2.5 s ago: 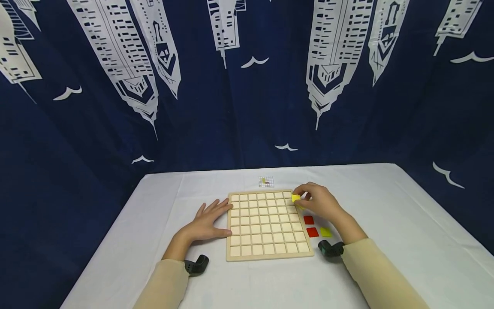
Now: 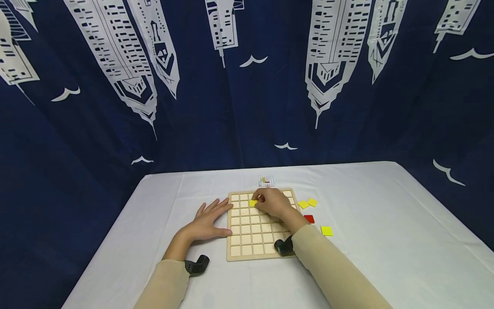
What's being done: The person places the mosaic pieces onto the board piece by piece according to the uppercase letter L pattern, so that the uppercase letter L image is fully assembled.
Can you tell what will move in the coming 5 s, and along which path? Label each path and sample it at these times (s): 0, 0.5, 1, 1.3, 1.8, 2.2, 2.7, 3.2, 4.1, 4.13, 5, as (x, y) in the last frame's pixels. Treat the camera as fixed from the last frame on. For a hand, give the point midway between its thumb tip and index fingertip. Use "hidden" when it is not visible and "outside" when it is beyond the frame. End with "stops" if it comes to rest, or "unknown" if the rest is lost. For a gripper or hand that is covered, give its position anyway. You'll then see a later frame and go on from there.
yellow square tile: (312, 203) (312, 203) (312, 203) (312, 203) (312, 203) (312, 203) (312, 203) (314, 202) (314, 200) (314, 200) (303, 193)
right hand: (261, 203) (260, 203) (261, 202) (265, 201) (284, 192) (308, 189) (317, 199) (317, 202) (318, 200) (318, 200) (308, 193)

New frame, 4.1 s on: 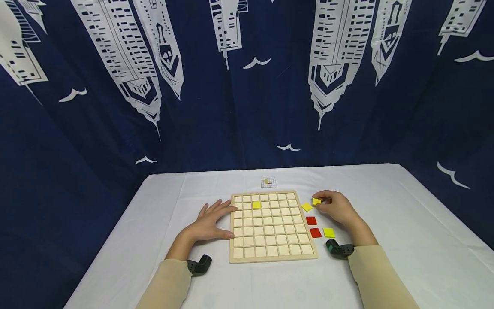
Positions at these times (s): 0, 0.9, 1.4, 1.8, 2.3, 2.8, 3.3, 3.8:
yellow square tile: (316, 202) (305, 194) (290, 197) (278, 202) (267, 207) (261, 211) (260, 213) (257, 212)
right hand: (320, 202) (310, 195) (296, 197) (283, 202) (273, 208) (268, 213) stops

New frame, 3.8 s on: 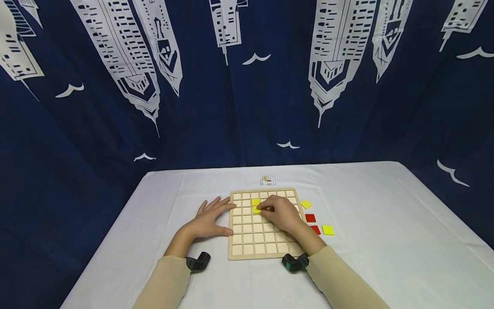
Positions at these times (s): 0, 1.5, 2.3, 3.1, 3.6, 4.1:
right hand: (264, 211) (279, 200) (311, 194) (313, 203) stops

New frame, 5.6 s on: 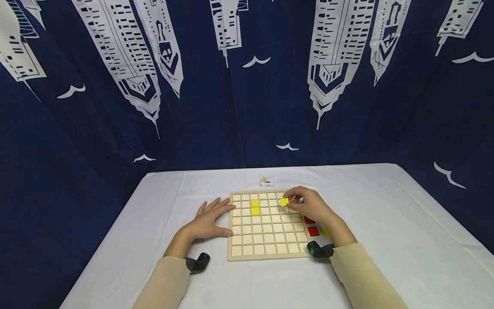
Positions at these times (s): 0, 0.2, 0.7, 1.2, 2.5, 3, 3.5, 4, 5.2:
yellow square tile: (283, 202) (280, 204) (271, 211) (263, 218) (257, 220) stops
right hand: (291, 202) (287, 204) (277, 211) (269, 218) (264, 221) (264, 222) (272, 213) (293, 209) (329, 223)

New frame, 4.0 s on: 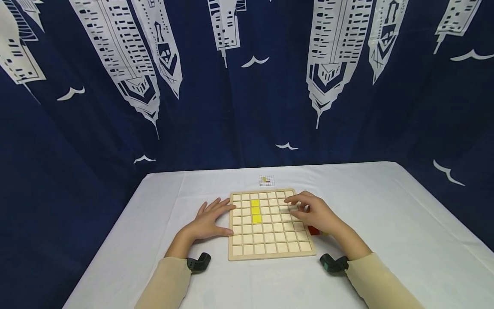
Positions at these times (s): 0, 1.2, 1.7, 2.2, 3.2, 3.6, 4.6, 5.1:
yellow square tile: (327, 230) (327, 230) (327, 230) (324, 229) (316, 215) (305, 216) (278, 221) (267, 224)
right hand: (293, 208) (329, 222) (331, 227) (329, 228) (322, 218) (314, 218) (288, 222) (275, 225)

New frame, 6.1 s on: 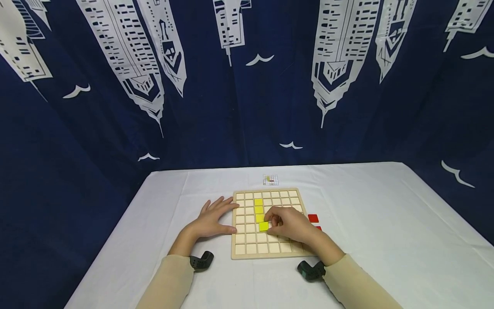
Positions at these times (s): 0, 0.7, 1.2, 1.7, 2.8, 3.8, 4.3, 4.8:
right hand: (272, 227) (271, 228) (270, 228) (271, 228) (309, 212) (316, 219) stops

